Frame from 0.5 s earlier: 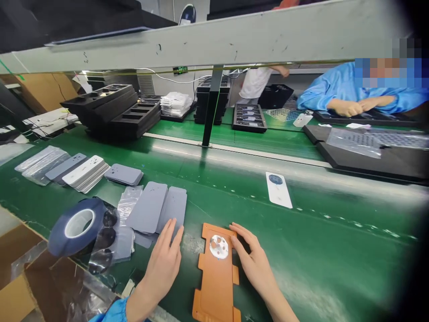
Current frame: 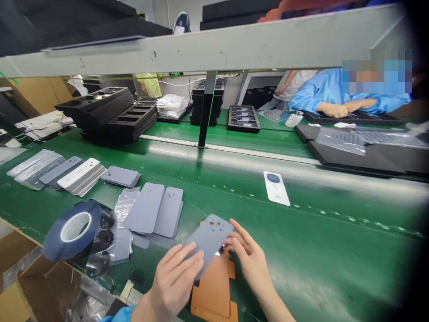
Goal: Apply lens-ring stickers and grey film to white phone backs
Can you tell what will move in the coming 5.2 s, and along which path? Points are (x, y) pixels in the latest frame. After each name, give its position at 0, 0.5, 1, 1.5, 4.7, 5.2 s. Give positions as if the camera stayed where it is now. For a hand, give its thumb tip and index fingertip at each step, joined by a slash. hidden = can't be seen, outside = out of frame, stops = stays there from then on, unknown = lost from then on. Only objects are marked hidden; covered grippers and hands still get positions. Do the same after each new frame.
phone back, white with grey inner side: (206, 241) (218, 267) (214, 266) (209, 258) (222, 177) (222, 177)
left hand: (185, 269)/(203, 262) (209, 318)/(216, 295) (206, 310)/(214, 297) (209, 312)/(216, 292) unknown
right hand: (231, 234)/(229, 220) (227, 250)/(221, 229) (218, 255)/(211, 234) (202, 267)/(205, 236) unknown

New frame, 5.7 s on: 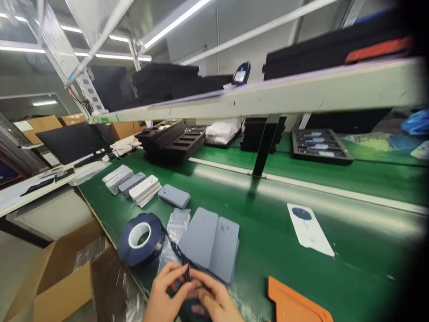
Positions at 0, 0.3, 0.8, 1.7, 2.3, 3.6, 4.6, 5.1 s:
round black lens-ring sticker: (186, 279) (187, 282) (187, 279) outside outside stops
blue roll with clear strip of lens-ring stickers: (176, 250) (177, 256) (178, 255) (168, 257) stops
left hand: (189, 287)/(190, 272) (186, 284)/(188, 274) (186, 279)/(187, 273) outside outside outside/(288, 321) stops
right hand: (192, 297)/(186, 276) (195, 295)/(188, 276) (196, 295)/(188, 278) outside outside outside/(302, 319) outside/(304, 319) outside/(302, 319)

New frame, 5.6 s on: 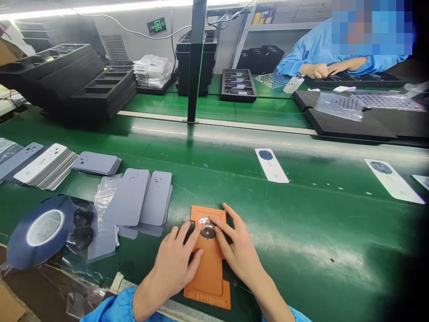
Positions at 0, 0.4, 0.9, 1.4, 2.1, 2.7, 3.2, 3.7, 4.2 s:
phone back, white with grey inner side: (156, 198) (156, 198) (156, 198) (156, 198) (167, 216) (209, 254) (207, 256) (203, 242) (203, 247)
left hand: (196, 248)/(201, 223) (196, 249)/(201, 225) (196, 252)/(200, 228) (196, 252)/(197, 230) (159, 245)/(172, 240) (204, 308)/(209, 281) (194, 296)/(206, 287) (201, 282)/(210, 268) (187, 268)/(192, 249)
right hand: (219, 229)/(210, 219) (219, 225)/(210, 218) (219, 224)/(216, 213) (221, 225)/(217, 214) (228, 223)/(223, 215) (222, 239)/(217, 212) (218, 241)/(208, 218) (197, 242)/(196, 216) (219, 248)/(223, 226)

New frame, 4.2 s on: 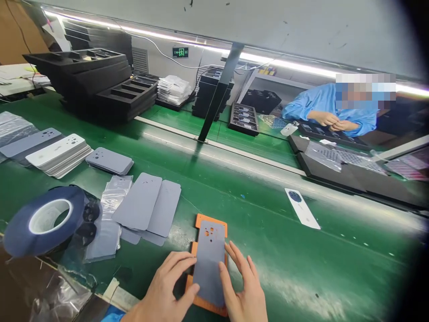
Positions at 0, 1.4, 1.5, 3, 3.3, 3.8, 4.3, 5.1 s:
phone back, white with grey inner side: (210, 262) (217, 174) (217, 174) (234, 183) stops
round black lens-ring sticker: hidden (216, 166) (215, 167) (230, 173) stops
round black lens-ring sticker: hidden hidden hidden (113, 274) (119, 261) (156, 273) (214, 236) (213, 233)
blue roll with clear strip of lens-ring stickers: (86, 233) (86, 233) (86, 233) (100, 224) (101, 224) (107, 233) stops
left hand: (191, 281)/(197, 262) (80, 270)/(70, 257) (83, 267)/(79, 261) (97, 264)/(92, 268) (117, 263)/(124, 259) (155, 263)/(159, 261) (196, 237)/(196, 233) (202, 233)/(198, 231)
right hand: (221, 266)/(226, 244) (222, 176)/(225, 173) (220, 180)/(221, 177) (130, 275)/(124, 270) (137, 269)/(128, 262) (169, 261)/(167, 249) (217, 235)/(217, 228) (217, 235)/(214, 229)

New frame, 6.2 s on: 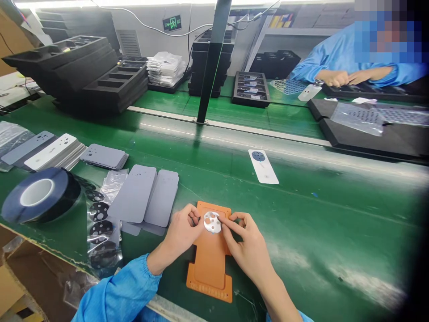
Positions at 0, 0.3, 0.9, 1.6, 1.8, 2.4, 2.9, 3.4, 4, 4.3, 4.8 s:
phone back, white with grey inner side: (162, 198) (162, 198) (162, 198) (169, 214) (169, 215) (219, 249) (211, 249) (208, 246) (213, 253) (215, 256) (186, 251)
round black lens-ring sticker: (212, 222) (214, 223) (213, 224) (213, 224) (213, 224) (213, 224) hidden hidden hidden hidden (188, 225)
left hand: (203, 221)/(198, 221) (204, 221)/(198, 221) (185, 227)/(189, 217) (159, 241)/(173, 224) (153, 240)/(167, 227) (203, 300)/(214, 277) (191, 281)/(208, 274) (191, 282)/(207, 275) (197, 283)/(207, 271) (198, 270)/(200, 246) (178, 249)/(178, 226)
right hand: (225, 226)/(218, 218) (226, 227)/(220, 221) (235, 220)/(226, 216) (228, 228)/(226, 212) (231, 223)/(228, 214) (228, 230)/(229, 209) (221, 231)/(217, 214) (195, 247)/(204, 214) (228, 228)/(226, 232) (231, 231)/(226, 235) (207, 247)/(201, 236)

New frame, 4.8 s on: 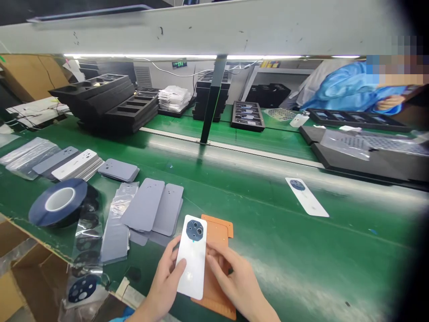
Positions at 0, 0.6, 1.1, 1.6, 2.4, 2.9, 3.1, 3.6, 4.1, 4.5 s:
phone back, white with grey inner side: (192, 257) (220, 188) (226, 179) (235, 185) stops
round black lens-ring sticker: (194, 230) (218, 176) (221, 172) (209, 179) stops
round black lens-ring sticker: hidden hidden hidden (125, 277) (108, 276) (176, 267) (207, 241) (214, 236) stops
blue roll with clear strip of lens-ring stickers: (88, 237) (88, 237) (89, 240) (107, 233) (112, 226) (80, 248) stops
left hand: (184, 256)/(183, 236) (124, 266)/(128, 253) (83, 267)/(89, 261) (111, 271)/(126, 250) (102, 271)/(107, 250) (166, 265)/(170, 242) (187, 257)/(194, 240) (203, 233)/(201, 232) stops
right hand: (210, 257)/(205, 247) (230, 191)/(232, 187) (223, 185)/(227, 185) (115, 298)/(115, 277) (143, 279)/(135, 254) (182, 257)/(183, 254) (213, 236)/(214, 234) (220, 232)/(217, 230) stops

